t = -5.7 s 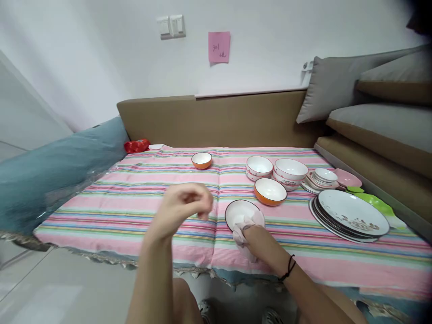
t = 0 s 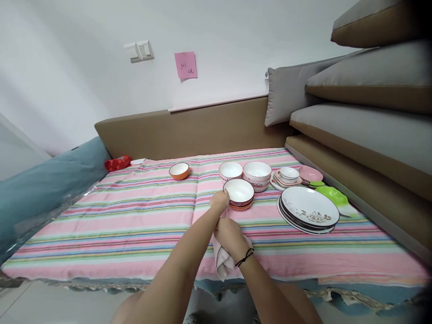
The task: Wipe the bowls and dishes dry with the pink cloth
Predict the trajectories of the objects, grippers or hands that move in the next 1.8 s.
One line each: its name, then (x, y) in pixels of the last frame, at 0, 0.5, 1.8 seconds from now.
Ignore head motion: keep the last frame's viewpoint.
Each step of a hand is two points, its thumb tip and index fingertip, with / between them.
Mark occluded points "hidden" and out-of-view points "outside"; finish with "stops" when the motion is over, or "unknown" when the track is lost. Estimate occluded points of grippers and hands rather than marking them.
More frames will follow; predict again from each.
pink cloth: (224, 258) (215, 219) (219, 203)
orange bowl with white inside: (179, 171) (179, 171) (198, 201)
left hand: (227, 188)/(225, 198) (189, 184)/(189, 192) (194, 207)/(195, 208)
right hand: (218, 226)/(217, 229) (219, 200)/(215, 204) (241, 192)/(227, 185)

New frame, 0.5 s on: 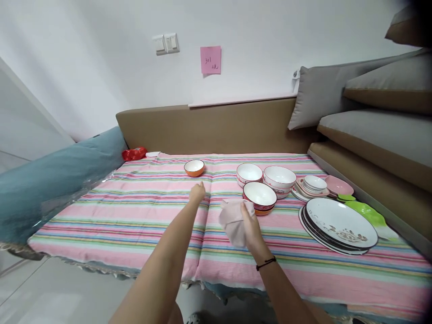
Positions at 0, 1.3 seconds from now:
pink cloth: (234, 221) (241, 204)
orange bowl with white inside: (194, 168) (215, 199)
left hand: (206, 181)/(204, 189) (212, 206)/(211, 206)
right hand: (241, 202)/(234, 205) (266, 197)/(251, 187)

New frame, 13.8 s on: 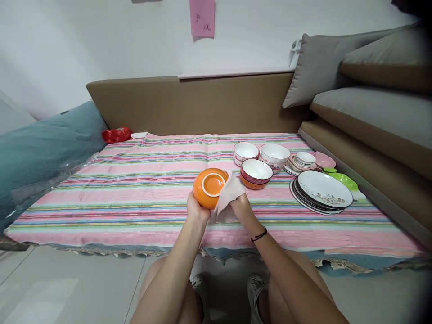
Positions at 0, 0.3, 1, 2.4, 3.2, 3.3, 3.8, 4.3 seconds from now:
pink cloth: hidden hidden (235, 210) (236, 197) (233, 201) (230, 204) stops
orange bowl with white inside: (211, 188) (216, 191) (219, 193) (216, 191) (217, 191) (217, 191) (220, 188) (213, 189)
left hand: (201, 188)/(205, 183) (197, 188)/(203, 189) (214, 180)/(215, 194) (201, 178)/(209, 177) (202, 177)/(208, 177) (204, 177)/(209, 177) (221, 185)/(218, 200) (197, 177)/(203, 176)

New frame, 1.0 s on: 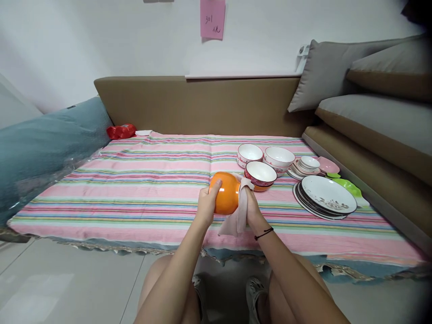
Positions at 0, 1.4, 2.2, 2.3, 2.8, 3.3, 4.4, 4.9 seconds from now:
pink cloth: (239, 211) (241, 198) (238, 201) (236, 204) (235, 204) (234, 203) hidden hidden
left hand: (220, 179)/(220, 193) (207, 177)/(214, 176) (208, 176)/(214, 176) (211, 176)/(215, 177) (228, 184)/(223, 199) (204, 175)/(209, 175) (224, 180)/(218, 196) (227, 183)/(219, 198)
right hand: (242, 182)/(230, 176) (241, 185)/(238, 173) (234, 195)/(235, 175) (232, 197)/(234, 175) unknown

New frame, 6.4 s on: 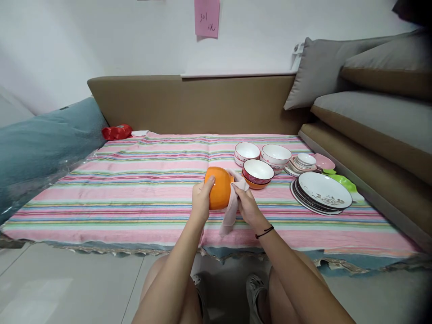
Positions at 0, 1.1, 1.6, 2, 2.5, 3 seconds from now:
pink cloth: (233, 204) (229, 197) (226, 199) (223, 200) (223, 199) (227, 196)
orange bowl with white inside: (218, 188) (219, 194) (214, 196) (210, 194) (214, 185) (210, 188)
left hand: (215, 176)/(210, 192) (224, 181)/(217, 198) (221, 181)/(216, 193) (218, 177)/(220, 185) (206, 171)/(213, 178) (208, 172)/(208, 180)
right hand: (231, 184)/(229, 170) (219, 205)/(219, 184) (218, 203)/(218, 180) (221, 195)/(219, 181) (227, 188)/(228, 179) (226, 201)/(224, 185)

